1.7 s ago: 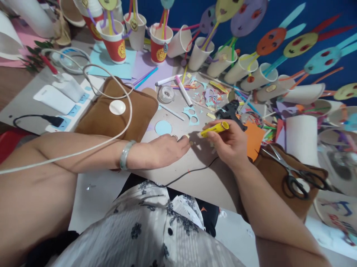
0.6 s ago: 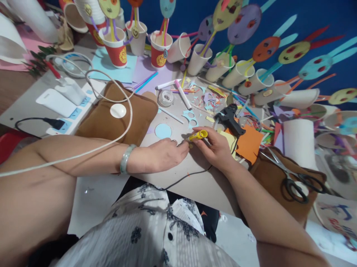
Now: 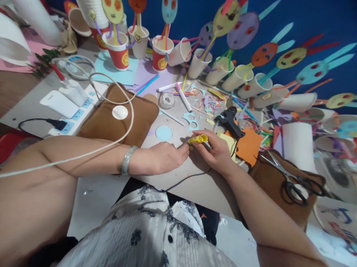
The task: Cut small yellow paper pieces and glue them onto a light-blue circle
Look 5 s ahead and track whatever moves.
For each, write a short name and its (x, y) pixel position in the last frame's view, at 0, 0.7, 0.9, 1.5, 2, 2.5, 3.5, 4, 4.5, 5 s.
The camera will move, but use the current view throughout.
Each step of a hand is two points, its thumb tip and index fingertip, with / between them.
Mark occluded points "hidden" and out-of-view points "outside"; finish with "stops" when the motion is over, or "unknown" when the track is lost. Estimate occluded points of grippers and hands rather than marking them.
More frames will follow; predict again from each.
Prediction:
yellow glue stick: (197, 139) (207, 133) (197, 139) (199, 138) (203, 137) (214, 129) (200, 134) (206, 131) (214, 130) (205, 142)
left hand: (177, 153)/(187, 150) (175, 155)/(188, 149) (176, 154)/(187, 150) (175, 154)/(188, 150) (176, 154)/(188, 149) (175, 154)/(186, 151) (177, 154)/(185, 151) (176, 153)/(185, 152) (181, 149)/(191, 150) (201, 147)/(197, 144)
right hand: (195, 143)/(191, 133) (201, 137)/(200, 126) (193, 143)/(189, 133) (196, 141)/(194, 132) (197, 140)/(195, 132) (210, 128)/(210, 122) (195, 134)/(202, 126) (203, 129)/(211, 125) (216, 126)/(215, 120) (203, 148)/(207, 134)

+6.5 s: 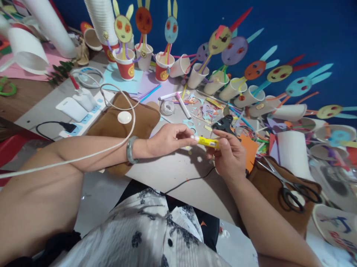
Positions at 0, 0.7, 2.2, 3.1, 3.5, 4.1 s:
yellow glue stick: (206, 142) (205, 140) (206, 139) (208, 143) (205, 152) (205, 149)
left hand: (201, 143)/(193, 140) (196, 134)/(192, 144) (195, 132)/(187, 138) (197, 140)/(189, 143) (197, 145)/(191, 148) (196, 145)/(191, 146)
right hand: (220, 139)/(212, 135) (216, 139)/(214, 141) (216, 137)/(216, 144) (203, 147)/(208, 139) (197, 151)/(193, 146) (198, 149)/(197, 144)

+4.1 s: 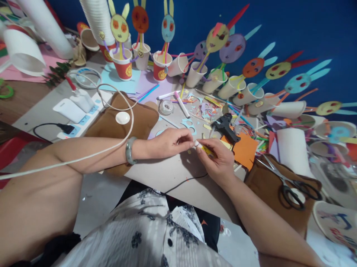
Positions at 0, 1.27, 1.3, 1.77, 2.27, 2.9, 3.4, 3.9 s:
yellow glue stick: (204, 148) (201, 147) (201, 147) (203, 144) (204, 141) (207, 139) (209, 144) (209, 150)
left hand: (195, 144)/(189, 145) (189, 143)/(185, 146) (189, 143)/(185, 146) (191, 137)/(191, 140) (181, 129)/(183, 138) (193, 142)/(186, 139) (192, 132)/(186, 142) (195, 144)/(191, 152)
right hand: (197, 148)/(195, 143) (196, 147)/(195, 143) (196, 147)/(195, 143) (201, 144)/(200, 139) (203, 142)/(202, 138) (208, 138)/(207, 134) (197, 145)/(203, 137) (193, 149)/(195, 144)

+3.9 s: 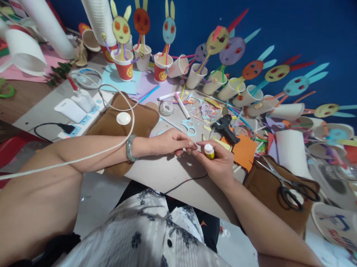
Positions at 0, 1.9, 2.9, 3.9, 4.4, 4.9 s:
yellow glue stick: (209, 151) hidden (199, 146) (192, 148) (197, 147) (197, 146)
left hand: (195, 145)/(191, 153) (178, 148)/(175, 149) (173, 155)/(187, 147) stops

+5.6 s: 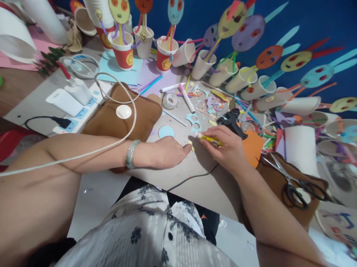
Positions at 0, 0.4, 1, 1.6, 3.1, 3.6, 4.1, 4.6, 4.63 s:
yellow glue stick: (209, 139) (203, 145) (211, 142) (210, 145) (212, 148) (209, 151) (201, 151) (209, 147) (210, 147)
left hand: (175, 153)/(189, 144) (177, 153)/(190, 143) (183, 151)/(187, 146) (181, 141)/(190, 143) (183, 143)/(186, 146) (183, 154)/(189, 151) (182, 155)/(183, 154) (182, 155)/(187, 152) (182, 155)/(187, 153)
right hand: (201, 139)/(199, 136) (196, 145)/(193, 143) (204, 141)/(202, 140) (203, 145)/(201, 143) (205, 148)/(205, 148) (204, 150)/(204, 152) (200, 151)/(196, 153) (202, 146)/(202, 147) (203, 145)/(203, 146)

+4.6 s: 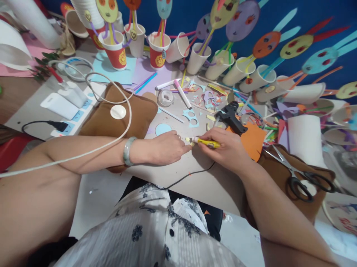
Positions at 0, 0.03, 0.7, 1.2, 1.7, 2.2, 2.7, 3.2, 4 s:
yellow glue stick: (206, 142) (207, 142) (210, 141) (209, 143) (215, 127) (216, 125) (211, 122) stops
left hand: (180, 152)/(186, 149) (180, 152)/(185, 149) (180, 152)/(186, 149) (180, 152)/(186, 149) (179, 151)/(186, 149) (181, 152)/(187, 150) (180, 134)/(177, 135) (185, 137)/(183, 137) (188, 132)/(186, 134)
right hand: (200, 141)/(200, 142) (201, 141)/(201, 142) (201, 141)/(200, 143) (202, 143)/(202, 145) (216, 128)/(213, 123) (213, 124)/(216, 119) (206, 126)/(218, 108) (217, 124)/(237, 105) (201, 138)/(200, 138)

